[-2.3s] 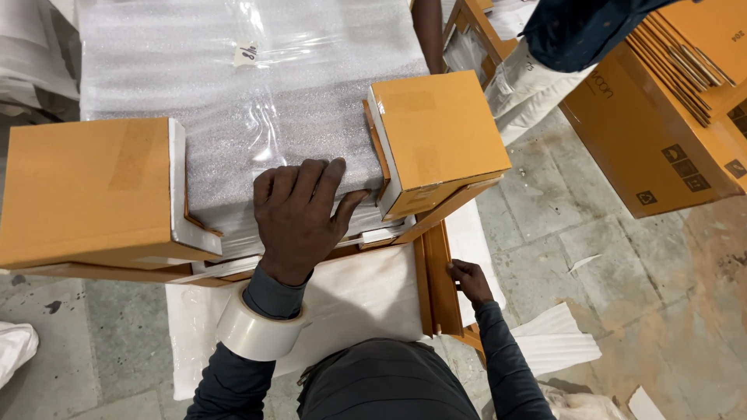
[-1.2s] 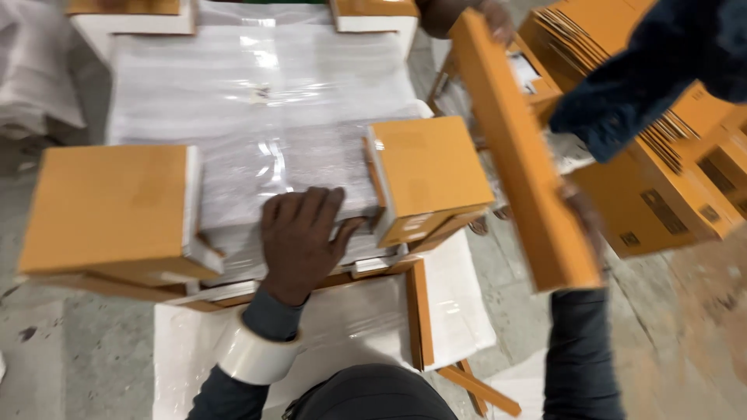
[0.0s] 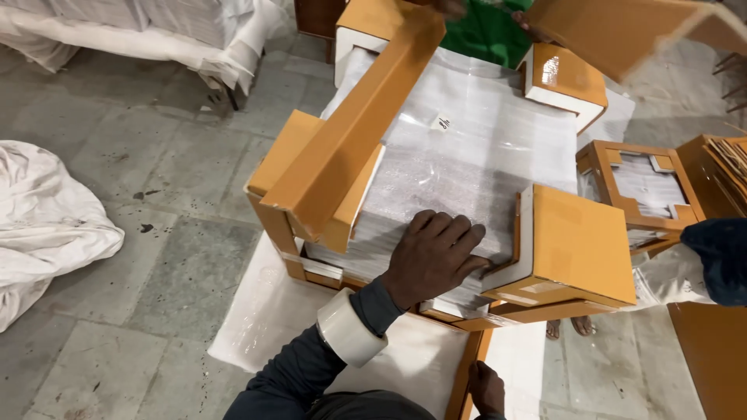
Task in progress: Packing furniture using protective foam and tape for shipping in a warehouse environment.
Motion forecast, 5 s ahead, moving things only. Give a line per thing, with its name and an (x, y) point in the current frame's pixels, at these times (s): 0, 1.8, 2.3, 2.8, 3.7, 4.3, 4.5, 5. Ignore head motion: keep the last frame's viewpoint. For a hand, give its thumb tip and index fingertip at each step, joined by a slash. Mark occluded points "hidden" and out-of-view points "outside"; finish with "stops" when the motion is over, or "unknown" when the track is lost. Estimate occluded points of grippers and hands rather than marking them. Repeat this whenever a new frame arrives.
orange cardboard edge protector strip: (476, 373) hidden (465, 154) (350, 87) (310, 95) (318, 102) (319, 100) (297, 141)
thick clear tape roll: (350, 329) (236, 352) (160, 302) (273, 122) (272, 159) (195, 301) (191, 310) (195, 320)
left hand: (487, 263)/(478, 231) (373, 226)/(340, 177) (274, 161)/(250, 126) (323, 5)/(330, 4) (316, 31)/(332, 33) (316, 230)/(288, 167) (314, 223)/(285, 175) (307, 230)/(279, 173)

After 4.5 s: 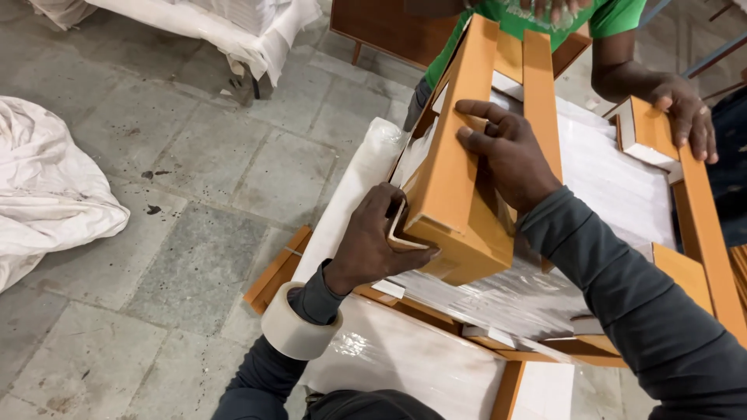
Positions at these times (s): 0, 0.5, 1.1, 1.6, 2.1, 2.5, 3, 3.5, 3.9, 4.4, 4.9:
orange cardboard edge protector strip: (710, 228) (710, 228) (710, 228) (710, 228) (710, 228) (710, 228) (710, 228) (710, 228) (745, 273) (728, 265) (735, 265)
orange cardboard edge protector strip: (455, 128) (437, 169) (446, 150) (483, 163) (474, 161) (446, 134) (455, 109) (485, 109) (448, 145) stops
orange cardboard edge protector strip: (508, 391) (508, 391) (508, 391) outside outside (634, 366) (489, 273) (485, 302) (470, 296) (471, 308) (468, 302)
thick clear tape roll: (300, 324) (304, 336) (327, 318) (417, 335) (414, 359) (299, 309) (282, 265) (321, 307) (505, 281) (534, 272) (552, 272)
left hand: (438, 254)/(408, 198) (431, 260)/(399, 194) (424, 257)/(430, 209) (468, 245)/(462, 208) (477, 229)/(456, 202) (443, 203)/(427, 160) (434, 178)/(417, 147) (472, 213)/(464, 173) (699, 368)/(742, 347) (700, 390)/(740, 384) (724, 401)/(738, 373)
right hand: (467, 125)/(458, 103) (399, 116)/(407, 46) (719, 392)/(677, 362) (508, 413)/(515, 407) outside outside (599, 387)/(600, 310) outside outside outside (669, 405)/(698, 408)

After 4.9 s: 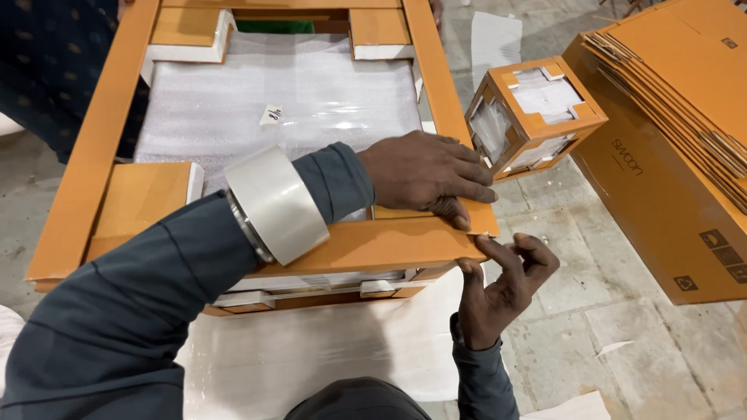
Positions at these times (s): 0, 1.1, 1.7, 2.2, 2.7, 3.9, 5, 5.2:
orange cardboard edge protector strip: (444, 99) (436, 106) (421, 99) (419, 99) hidden (428, 112) (420, 112) (428, 107)
orange cardboard edge protector strip: (96, 134) (96, 134) (96, 134) (96, 134) (72, 139) (75, 133) (75, 151) (69, 139)
orange cardboard edge protector strip: (327, 251) (227, 232) (236, 238) (274, 239) (320, 229) (275, 239) (274, 250) (277, 247)
thick clear tape roll: (278, 204) (305, 258) (336, 266) outside outside (74, 419) outside outside
left hand: (464, 232)/(490, 195) (437, 260)/(455, 197) (444, 254)/(441, 209) (166, 270)/(29, 237) (112, 272)/(51, 227) (106, 280)/(67, 241) (114, 282)/(23, 238) (116, 273)/(50, 232)
right hand: (456, 255)/(481, 242) outside/(734, 90) (499, 173)/(482, 98) (456, 208)/(468, 169) unknown

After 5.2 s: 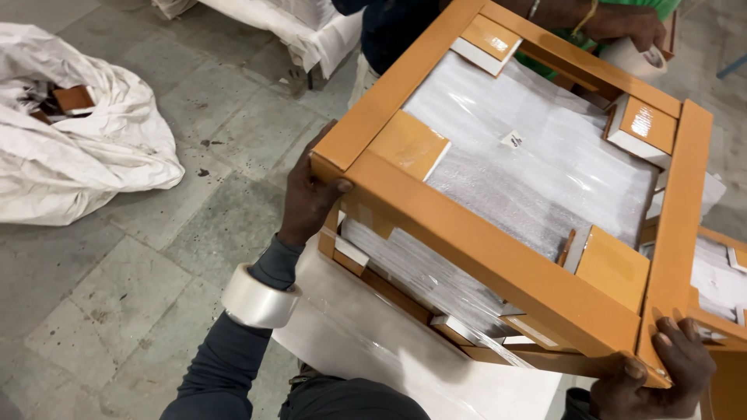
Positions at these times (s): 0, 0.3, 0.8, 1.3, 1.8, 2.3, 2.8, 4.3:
orange cardboard edge protector strip: (397, 79) (396, 82) (396, 83) (395, 91) (398, 100) (389, 89) (384, 96) (394, 102)
orange cardboard edge protector strip: (490, 257) (485, 251) (490, 258) (493, 248) (502, 254) (489, 248) (468, 249) (483, 243)
thick clear tape roll: (259, 299) (262, 300) (266, 303) (279, 302) (288, 309) (265, 296) (240, 290) (265, 287)
thin clear tape roll: (636, 58) (636, 58) (636, 58) (636, 58) (636, 58) (636, 58) (636, 58) (266, 248)
left hand: (353, 184)/(332, 126) (353, 181)/(333, 128) (351, 182)/(332, 131) (353, 182)/(335, 134) (356, 185)/(336, 135) (344, 180)/(347, 164) (343, 190)/(339, 147) (353, 184)/(341, 140)
right hand: (637, 363)/(659, 347) (602, 356)/(609, 361) (449, 355)/(492, 356) (453, 307)/(491, 323) (458, 305)/(496, 325) (466, 277)/(491, 306) (471, 270)/(493, 300) (236, 268)/(269, 259)

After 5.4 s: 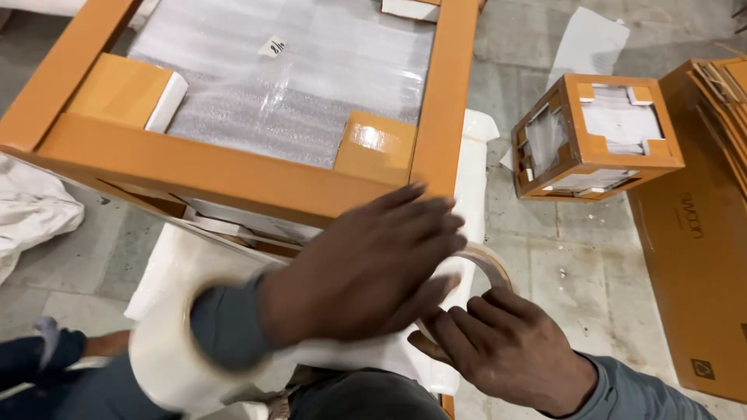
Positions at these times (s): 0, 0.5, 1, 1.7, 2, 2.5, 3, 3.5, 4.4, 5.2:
thick clear tape roll: (187, 350) (230, 239) (224, 257) (234, 291) (256, 296) (156, 297) (167, 307) (200, 247) (257, 234) (255, 238)
thin clear tape roll: (476, 280) (514, 268) (516, 177) (499, 180) (514, 48) hidden hidden hidden hidden hidden
left hand: (447, 277)/(442, 246) (481, 229)/(425, 235) (474, 265)/(443, 211) (452, 258)/(457, 202) (453, 254)/(456, 183) (258, 163)/(207, 85) (107, 77)/(60, 42) (209, 190)/(208, 172) (277, 281)/(260, 266) (206, 260)/(213, 234)
right hand: (429, 335)/(454, 324) (473, 323)/(500, 314) (479, 246)/(502, 225) (483, 132)/(495, 110) outside outside (349, 275)/(340, 235) (255, 259)/(236, 222) (266, 274)/(270, 221) (285, 267)/(278, 221)

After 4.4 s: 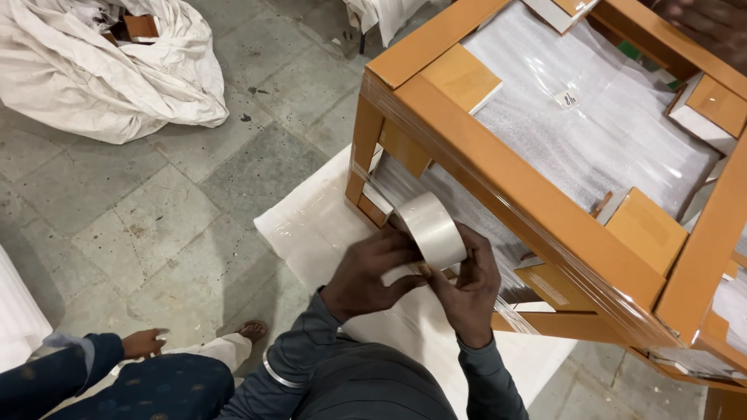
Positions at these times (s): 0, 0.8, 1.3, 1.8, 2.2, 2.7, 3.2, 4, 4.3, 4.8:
thick clear tape roll: (433, 231) (443, 235) (439, 237) (440, 238) (438, 237) (435, 236) (432, 238) (426, 228) (462, 184) (431, 68)
left hand: (421, 278)/(418, 257) (411, 230)/(420, 212) (407, 229)/(410, 218) (401, 228)/(409, 208) (405, 233)/(408, 224) (402, 242)/(400, 222) (412, 229)/(406, 228) (417, 188)/(410, 191) (362, 71)/(362, 83) (356, 137)/(350, 151)
right hand: (420, 267)/(451, 227) (435, 271)/(465, 233) (431, 276)/(457, 236) (432, 276)/(457, 235) (430, 276)/(454, 238) (427, 278)/(447, 240) (425, 280)/(446, 237) (414, 261)/(454, 197) (469, 208)/(481, 130) (431, 60)/(439, 11)

